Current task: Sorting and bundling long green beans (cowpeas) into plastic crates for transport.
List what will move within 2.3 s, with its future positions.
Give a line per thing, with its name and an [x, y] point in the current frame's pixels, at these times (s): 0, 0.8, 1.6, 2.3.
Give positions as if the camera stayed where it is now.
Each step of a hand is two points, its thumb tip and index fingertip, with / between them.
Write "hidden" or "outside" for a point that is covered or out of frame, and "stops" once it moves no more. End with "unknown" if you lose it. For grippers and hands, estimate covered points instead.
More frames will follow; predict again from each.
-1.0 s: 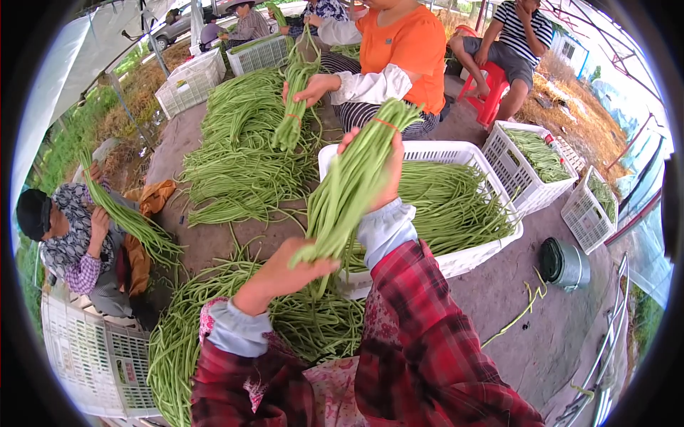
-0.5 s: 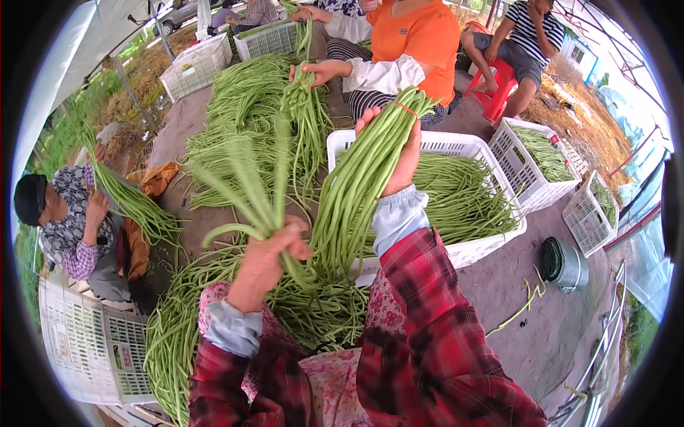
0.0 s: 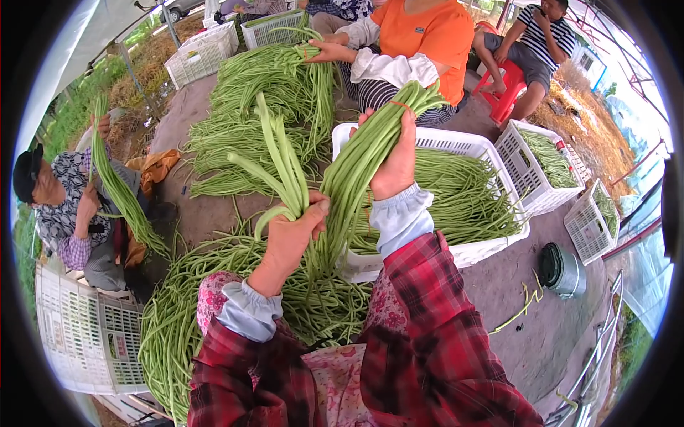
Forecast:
bundle of long green beans with red rubber band: [357, 171] [354, 172] [349, 171] [343, 168]
small handful of loose long green beans: [293, 194] [319, 178] [235, 169] [242, 193]
left hand: [326, 204]/[327, 199] [334, 202]/[329, 197] [260, 170]/[262, 172] [265, 192]/[268, 189]
right hand: [410, 112]/[391, 107] [389, 112]/[343, 109] [379, 122]/[348, 120] [405, 126]/[372, 122]

